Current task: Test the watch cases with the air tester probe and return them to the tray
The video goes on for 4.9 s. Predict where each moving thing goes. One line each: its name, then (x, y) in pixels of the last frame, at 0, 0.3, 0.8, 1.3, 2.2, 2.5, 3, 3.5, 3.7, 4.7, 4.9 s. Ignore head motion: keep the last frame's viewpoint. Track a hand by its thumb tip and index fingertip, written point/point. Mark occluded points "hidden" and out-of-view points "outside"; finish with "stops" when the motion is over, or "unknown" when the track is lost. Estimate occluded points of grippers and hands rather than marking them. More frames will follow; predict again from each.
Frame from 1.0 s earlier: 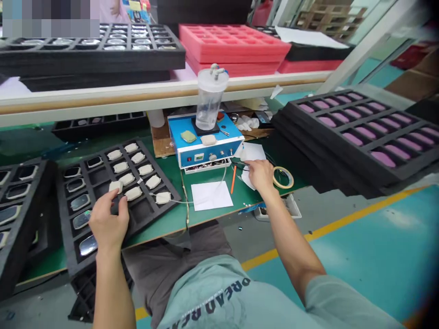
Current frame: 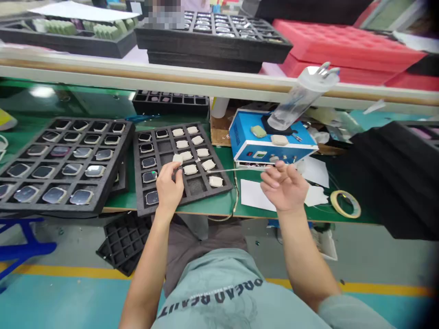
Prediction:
air tester probe with clear tube: (250, 168) (227, 149) (216, 159) (202, 161) (207, 172) (207, 173) (209, 174) (222, 180) (228, 183) (222, 172) (222, 175)
beige watch case: (178, 160) (181, 160) (186, 157) (188, 168) (195, 172) (195, 174) (189, 178) (183, 181) (187, 175) (195, 165) (201, 161)
left hand: (177, 171)/(181, 165) (173, 160)/(172, 156) (183, 160)/(179, 159) (190, 168)/(182, 166) (199, 172)/(189, 170) (198, 173)/(193, 169) unknown
right hand: (284, 162)/(271, 171) (234, 152)/(226, 150) (220, 157)/(214, 152) (197, 163)/(197, 165) (199, 172)/(200, 173) (197, 175)/(197, 175) (201, 187)/(203, 173) unknown

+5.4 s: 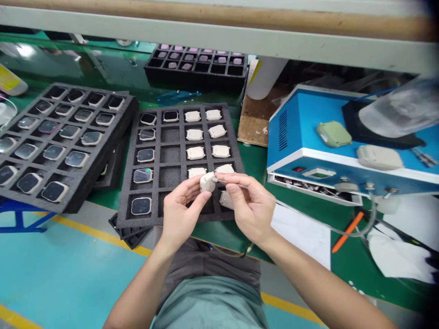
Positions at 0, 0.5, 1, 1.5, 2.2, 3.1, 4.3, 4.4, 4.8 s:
air tester probe with clear tube: (232, 183) (231, 183) (232, 183) (237, 179) (241, 180) stops
left hand: (213, 191)/(207, 176) (212, 192)/(207, 176) (212, 192)/(208, 177) (212, 187)/(203, 172) stops

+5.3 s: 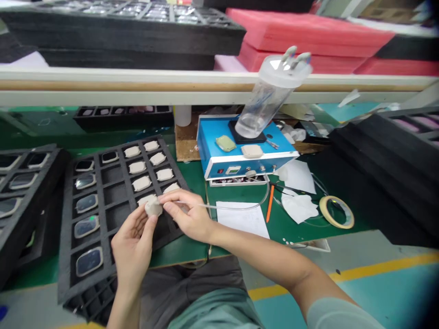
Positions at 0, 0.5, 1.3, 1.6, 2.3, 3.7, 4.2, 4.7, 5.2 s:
air tester probe with clear tube: (177, 203) (183, 198) (184, 195) (187, 190) (179, 207) (177, 207) (177, 207) (181, 202) (181, 202)
beige watch case: (153, 207) (155, 233) (172, 233) stops
beige watch case: (110, 156) (110, 156) (110, 156) (115, 164) (149, 215) (152, 214) (152, 214) (152, 209) (153, 209)
left hand: (157, 211)/(150, 199) (162, 239)/(146, 213) (154, 219)/(152, 204) (123, 156)/(118, 154) (153, 216)/(145, 212) (160, 218)/(150, 213) (160, 218)/(151, 213) (158, 212)/(147, 207) (158, 212)/(147, 207)
right hand: (166, 200)/(161, 202) (170, 199)/(170, 198) (172, 196)/(172, 196) (176, 190)/(175, 190) (176, 210)/(170, 209) (174, 210)/(167, 209) (173, 210)/(167, 210) (170, 205)/(163, 206) (169, 204)/(164, 206)

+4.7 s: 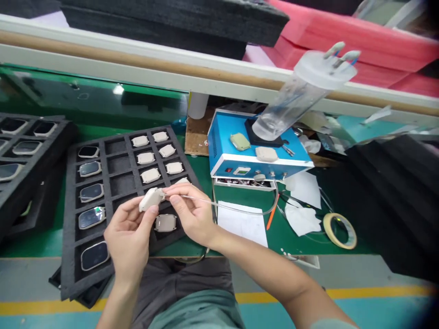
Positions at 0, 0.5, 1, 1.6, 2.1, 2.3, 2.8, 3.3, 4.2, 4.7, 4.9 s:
air tester probe with clear tube: (182, 196) (182, 196) (183, 195) (181, 202) (178, 202) (178, 202) (176, 183) (163, 187) (191, 197) stops
beige watch case: (165, 223) (165, 223) (165, 223) (165, 223) (165, 223) (165, 223) (165, 223) (165, 223) (167, 219) (166, 221) (173, 216)
beige watch case: (151, 199) (153, 199) (153, 199) (120, 239) (113, 243) (107, 245) (53, 264) (63, 269) (141, 242) (139, 239) (146, 238)
left hand: (156, 204)/(146, 197) (157, 204)/(146, 197) (158, 205)/(146, 198) (153, 218)/(146, 204) (152, 223)/(142, 212) (151, 223)/(142, 213) (115, 223)/(112, 224) (114, 227)/(117, 222) (167, 226)/(160, 214) (170, 230)/(161, 221) (172, 224)/(161, 219)
right hand: (171, 197)/(163, 198) (170, 197)/(164, 198) (169, 196)/(163, 198) (155, 213)/(155, 205) (147, 219)/(151, 201) (146, 221)/(151, 203) (157, 200)/(161, 187) (154, 201)/(154, 196) (181, 232)/(173, 232) (177, 227)/(169, 231) (183, 220)/(179, 225)

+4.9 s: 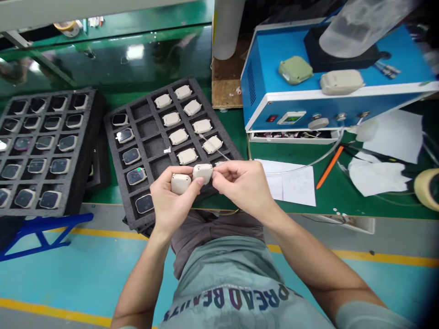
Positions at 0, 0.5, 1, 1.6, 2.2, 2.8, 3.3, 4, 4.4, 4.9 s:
air tester probe with clear tube: (220, 153) (220, 153) (220, 153) (220, 153) (220, 153) (202, 133) (215, 153) (213, 157) stops
beige watch case: (202, 173) (197, 175) (198, 183) stops
beige watch case: (180, 184) (168, 183) (183, 198) (184, 193) (167, 190) (177, 169) (177, 163) stops
left hand: (203, 177)/(191, 174) (189, 170)/(182, 173) (174, 179)/(188, 186) (174, 174)/(188, 184) (185, 187)/(173, 185) (181, 174)/(169, 155) (178, 167)/(177, 155) (183, 168)/(181, 153) stops
right hand: (214, 174)/(209, 179) (228, 182)/(226, 188) (201, 198)/(196, 207) (185, 192)/(197, 189) (314, 182)/(330, 176) (196, 147)/(193, 136) (202, 157)/(193, 151) (202, 158)/(195, 156) stops

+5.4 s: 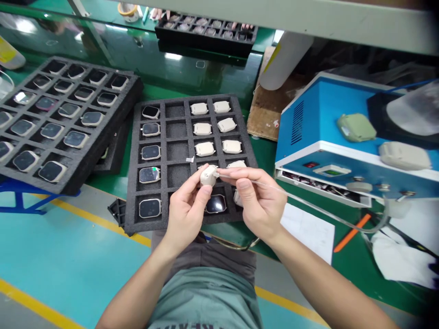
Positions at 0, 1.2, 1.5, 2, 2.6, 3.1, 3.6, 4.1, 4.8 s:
left hand: (213, 184)/(211, 165) (209, 176)/(203, 159) (210, 176)/(203, 160) (211, 177)/(204, 160) (212, 177)/(205, 160) (215, 182)/(210, 164) (215, 183)/(209, 164) (213, 179)/(207, 162) (211, 178)/(205, 161)
right hand: (240, 181)/(231, 176) (244, 169)/(224, 169) (243, 170)/(225, 169) (244, 170)/(225, 168) (245, 171)/(226, 169) (241, 178)/(228, 176) (240, 179)/(229, 176) (242, 173)/(227, 171) (243, 172)/(227, 169)

